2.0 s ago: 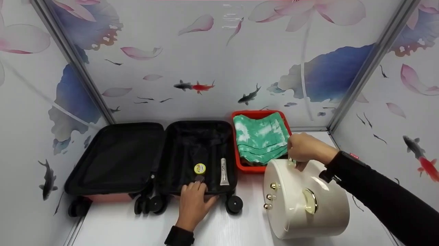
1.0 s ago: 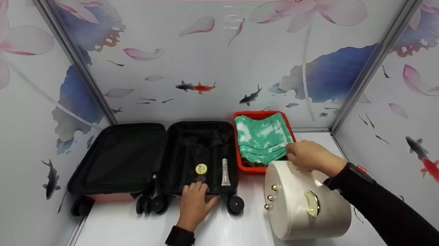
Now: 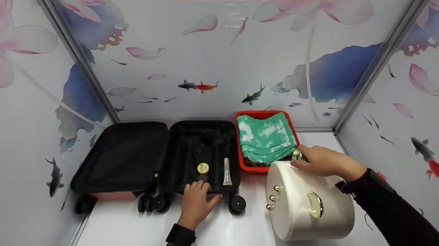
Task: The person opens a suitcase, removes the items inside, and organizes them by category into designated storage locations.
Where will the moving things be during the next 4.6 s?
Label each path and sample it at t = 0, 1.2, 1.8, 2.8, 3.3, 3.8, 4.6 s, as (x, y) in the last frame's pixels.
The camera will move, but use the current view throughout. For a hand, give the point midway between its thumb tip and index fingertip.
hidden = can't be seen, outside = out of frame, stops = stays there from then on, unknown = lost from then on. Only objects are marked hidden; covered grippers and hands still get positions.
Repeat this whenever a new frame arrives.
left hand: (219, 194) (280, 189) (264, 188) (263, 182) (247, 168) (233, 162) (232, 169)

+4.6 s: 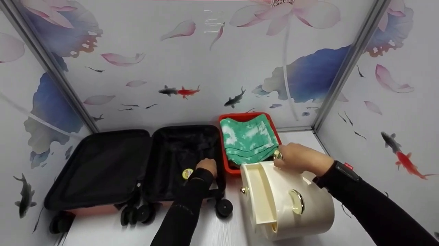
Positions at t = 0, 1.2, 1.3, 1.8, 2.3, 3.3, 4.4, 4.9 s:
white cosmetic tube: (213, 182) (249, 169) (253, 174) (265, 188) (267, 186) (265, 187) (263, 185) hidden
left hand: (218, 173) (243, 166) (248, 170) (262, 185) (262, 185) (264, 182) (250, 193) (264, 192)

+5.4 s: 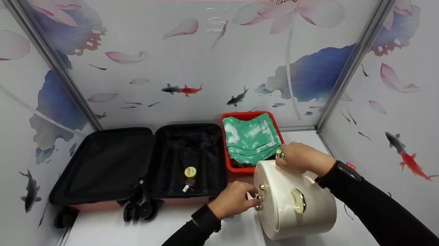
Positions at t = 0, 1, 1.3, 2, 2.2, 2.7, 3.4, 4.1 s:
small round yellow tin: (190, 172) (190, 172) (190, 172) (190, 172) (190, 172) (190, 172) (209, 165) (229, 157)
cream middle drawer with gold knob: (262, 199) (256, 201) (252, 201) stops
left hand: (263, 199) (251, 204) (240, 205) (229, 193) (214, 175) (198, 172) (196, 172) (234, 158)

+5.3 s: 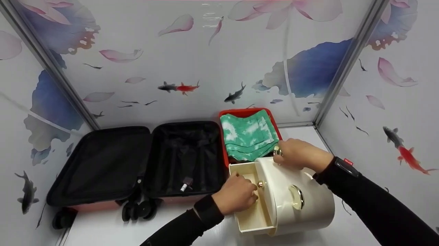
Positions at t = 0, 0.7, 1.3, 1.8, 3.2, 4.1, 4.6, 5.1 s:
cream middle drawer with gold knob: (251, 204) (251, 204) (250, 198) (260, 198) stops
left hand: (255, 195) (232, 192) (237, 201) (258, 198) (259, 207) (259, 207) (259, 207) (255, 208)

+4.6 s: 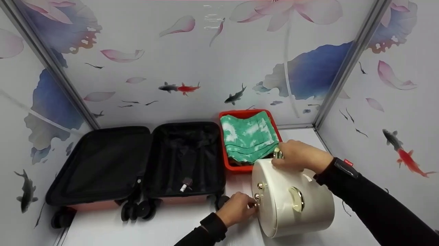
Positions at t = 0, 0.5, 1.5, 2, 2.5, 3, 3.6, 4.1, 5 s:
dark nail polish bottle: (186, 184) (186, 184) (186, 184) (186, 184) (186, 184) (186, 184) (186, 184) (186, 184) (196, 167)
cream bottom drawer with gold knob: (257, 206) (257, 206) (249, 206) (247, 206) stops
left hand: (259, 209) (254, 209) (240, 210) (236, 210) (233, 210) (231, 209) (210, 170) (194, 179) (193, 181)

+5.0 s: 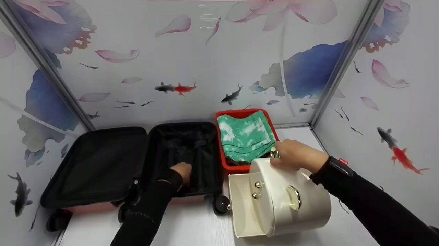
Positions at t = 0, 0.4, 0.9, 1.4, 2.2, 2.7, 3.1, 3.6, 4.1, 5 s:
dark nail polish bottle: (192, 168) (197, 161) (230, 177) hidden hidden (245, 206) (245, 206) (245, 206) (245, 206) hidden
left hand: (190, 182) (202, 168) (237, 180) (249, 198) (250, 198) (229, 203) (231, 209) (234, 209) (243, 208) (249, 207)

